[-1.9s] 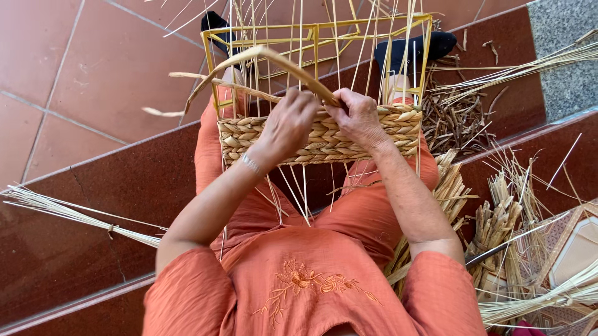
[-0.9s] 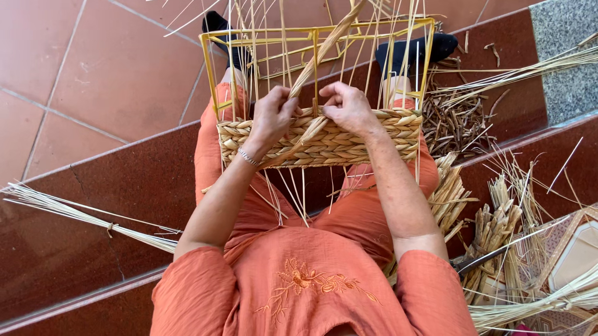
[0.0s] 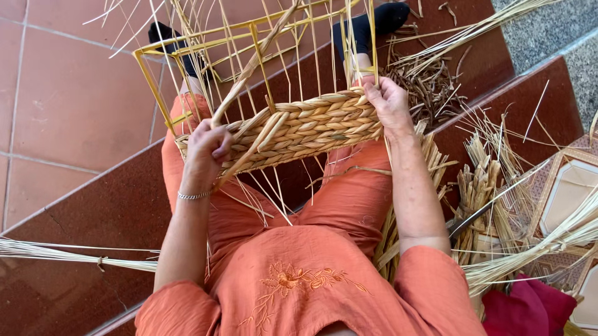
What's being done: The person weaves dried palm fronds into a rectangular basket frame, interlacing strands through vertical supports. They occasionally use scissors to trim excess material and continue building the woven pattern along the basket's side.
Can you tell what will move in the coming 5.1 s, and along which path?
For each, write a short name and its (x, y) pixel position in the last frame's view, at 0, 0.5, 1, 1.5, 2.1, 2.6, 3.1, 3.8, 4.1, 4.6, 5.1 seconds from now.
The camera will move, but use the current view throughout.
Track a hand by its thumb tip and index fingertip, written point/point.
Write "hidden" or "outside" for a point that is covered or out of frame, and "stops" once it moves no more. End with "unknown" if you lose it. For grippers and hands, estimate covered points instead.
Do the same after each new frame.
long kinked dried frond strand: (257, 58) (238, 81) (170, 100) (124, 166) (130, 174) (130, 174) (166, 145) (211, 148) (87, 135) (151, 111) (105, 148)
short dried frond strand: (248, 152) (248, 152) (248, 152) (228, 170) (194, 115) (188, 55) (168, 116) (192, 132) (209, 128) (209, 128) (224, 140)
left hand: (221, 126)/(218, 132) (203, 128)/(195, 130) (124, 134)/(145, 141) (139, 164)/(151, 166) (193, 117)/(200, 113) (268, 88)/(261, 91) (243, 123)/(231, 96) (220, 149)/(207, 154) (190, 126)/(186, 115) (228, 72)/(234, 83) (224, 126)/(211, 106)
right hand: (367, 85)/(368, 82) (365, 85)/(366, 81) (319, 108)/(317, 95) (278, 123)/(264, 113) (273, 114)/(271, 108) (275, 103)/(273, 98) (267, 112)/(267, 110) (263, 108)/(255, 101) (259, 113)/(256, 110) (262, 107)/(261, 104) (259, 114)/(256, 115)

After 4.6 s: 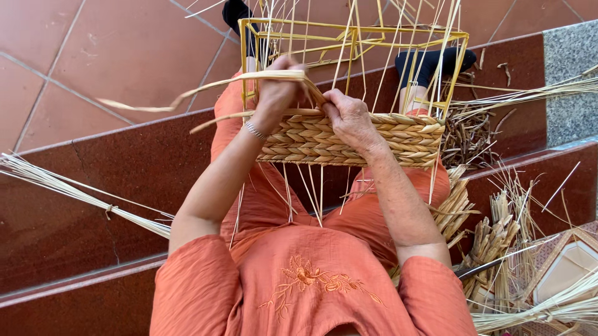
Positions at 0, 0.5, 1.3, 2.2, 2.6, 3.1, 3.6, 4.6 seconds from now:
yellow basket frame with woven side: (346, 107) (345, 110) (350, 108) (352, 110) (357, 114) (341, 103) (347, 98) (318, 97)
long kinked dried frond strand: (224, 82) (172, 105) (206, 119) (179, 184) (252, 176) (277, 150) stops
short dried frond strand: (238, 115) (285, 127) (235, 115) (253, 83) (225, 130) (269, 111) (272, 108) (204, 122)
long wide pale frond strand: hidden hidden hidden hidden hidden (477, 196) (482, 184) (105, 113)
left hand: (299, 62)/(300, 74) (283, 113)/(277, 91) (278, 115)/(287, 111) (303, 125)/(309, 125) (280, 121)/(275, 117) (262, 110)/(250, 114) (265, 110)/(255, 111) (30, 49)/(41, 49)
right hand: (323, 105)/(322, 101) (315, 111)/(312, 110) (310, 112)/(310, 112) (306, 110)/(307, 106) (307, 110)/(311, 116) (453, 148)/(454, 143) (489, 167)/(492, 168) (383, 200)/(388, 198)

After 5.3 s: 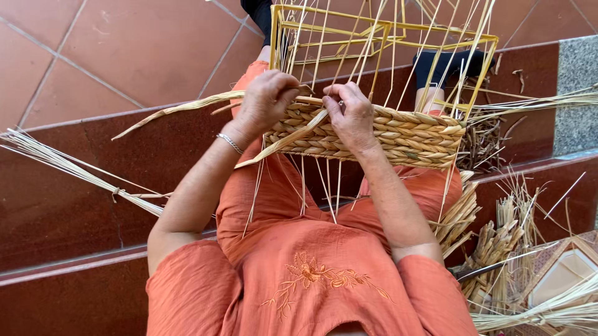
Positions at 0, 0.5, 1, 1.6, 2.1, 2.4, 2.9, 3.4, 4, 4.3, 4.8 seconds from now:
long kinked dried frond strand: (257, 159) (180, 198) (194, 166) (293, 32) (239, 65) (194, 63) (230, 83) (213, 71) (204, 114) (185, 163) (184, 142)
short dried frond strand: (229, 107) (239, 109) (242, 109) (227, 123) (227, 123) (227, 123) (227, 123) (227, 123) (259, 142) (273, 151) (272, 152)
long wide pale frond strand: (196, 105) (197, 69) (248, 89) (234, 88) (225, 85) (230, 90) (181, 111) (252, 30) (240, 50) (240, 71) (206, 108)
left hand: (299, 89)/(297, 85) (324, 106)/(322, 98) (269, 133)/(266, 134) (316, 82)/(306, 78) (269, 80)/(296, 93) (298, 122)/(288, 101) (269, 119)/(258, 103) (292, 91)/(293, 90) (264, 62)/(279, 79) (275, 81)/(288, 79) (262, 102)/(260, 105)
right hand: (325, 97)/(327, 90) (333, 106)/(337, 104) (322, 86)/(316, 83) (322, 100)/(319, 96) (317, 93)/(314, 92) (314, 97)/(314, 94) (310, 93)/(306, 73) (311, 96)/(305, 91) (313, 91)/(309, 87) (305, 96)/(304, 95) (306, 87)/(309, 90)

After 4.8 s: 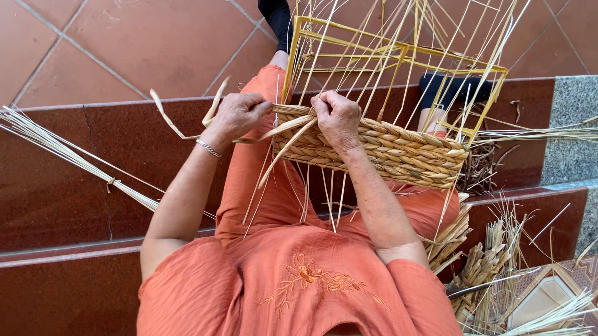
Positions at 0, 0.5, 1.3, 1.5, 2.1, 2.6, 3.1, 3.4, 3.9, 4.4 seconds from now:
long kinked dried frond strand: (192, 137) (208, 109) (314, 36) (283, 77) (215, 98) (225, 83) (265, 134) (259, 140) (285, 120) (255, 133)
short dried frond strand: (278, 156) (285, 123) (296, 65) (267, 77) hidden hidden hidden hidden hidden hidden
long wide pale frond strand: (215, 107) (236, 101) (234, 102) (233, 108) (193, 116) (200, 105) (305, 48) (308, 54) (328, 39) (335, 67)
left hand: (270, 108)/(267, 110) (277, 125)/(265, 124) (276, 76)/(284, 82) (288, 101)/(299, 111) (275, 107)/(271, 104) (257, 113)/(248, 108) (285, 107)/(287, 107) (292, 106)/(297, 111) (279, 100)/(282, 96) (257, 90)/(257, 80)
right hand: (314, 98)/(317, 101) (308, 107)/(304, 97) (314, 104)/(312, 99) (305, 105)/(307, 100) (305, 102)/(320, 86) (292, 118)/(291, 107) (312, 96)/(316, 81) (287, 103)/(307, 113) (301, 93)/(307, 81) (306, 94)/(306, 74)

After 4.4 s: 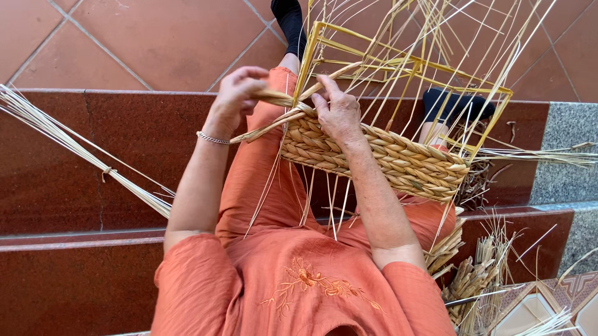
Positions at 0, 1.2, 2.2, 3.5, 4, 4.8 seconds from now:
long kinked dried frond strand: (262, 131) (257, 126) (228, 68) (269, 70) (267, 78) (305, 105)
long wide pale frond strand: (346, 70) (234, 24) (371, 168) (339, 181) (359, 175) (357, 181)
left hand: (265, 87)/(266, 76) outside/(220, 7) (295, 121)/(278, 114) (286, 94)/(289, 108) (300, 101)/(305, 105) (302, 135)/(296, 105)
right hand: (314, 94)/(316, 75) (315, 106)/(312, 97) (340, 113)/(345, 112) (298, 135)/(308, 139) (316, 107)/(310, 91) (310, 103)/(310, 100)

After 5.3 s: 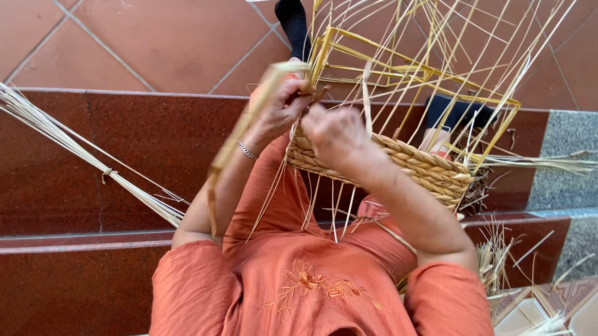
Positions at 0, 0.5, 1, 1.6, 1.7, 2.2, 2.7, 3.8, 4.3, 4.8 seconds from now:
yellow basket frame with woven side: (392, 135) (395, 129) (397, 127) (392, 129) (392, 128) (395, 129) (397, 127) (397, 119) (400, 121) (402, 123)
long kinked dried frond strand: (367, 98) (321, 145) (321, 150) (328, 146) (328, 145) (327, 138) (333, 143) (344, 115) (430, 117) (437, 118)
long wide pale frond strand: (238, 131) (406, 89) (398, 95) (386, 64) (384, 69) (399, 109) (427, 111) (424, 143) (385, 171) (369, 139)
left hand: (308, 99)/(308, 92) (322, 93)/(326, 93) (320, 106)/(327, 92) (319, 93)/(316, 87) (317, 92)/(317, 86) (325, 100)/(332, 95) (323, 104)/(323, 96) (325, 93)/(340, 90) (351, 118)/(332, 108) (341, 102)/(341, 95)
right hand: (318, 129)/(317, 131) (345, 135)/(343, 134) (332, 113)/(328, 106) (324, 109)/(335, 90) (327, 107)/(338, 86) (341, 113)/(343, 93) (342, 102)/(353, 98) (359, 120)/(364, 118) (373, 109)/(376, 113) (353, 100)/(366, 98)

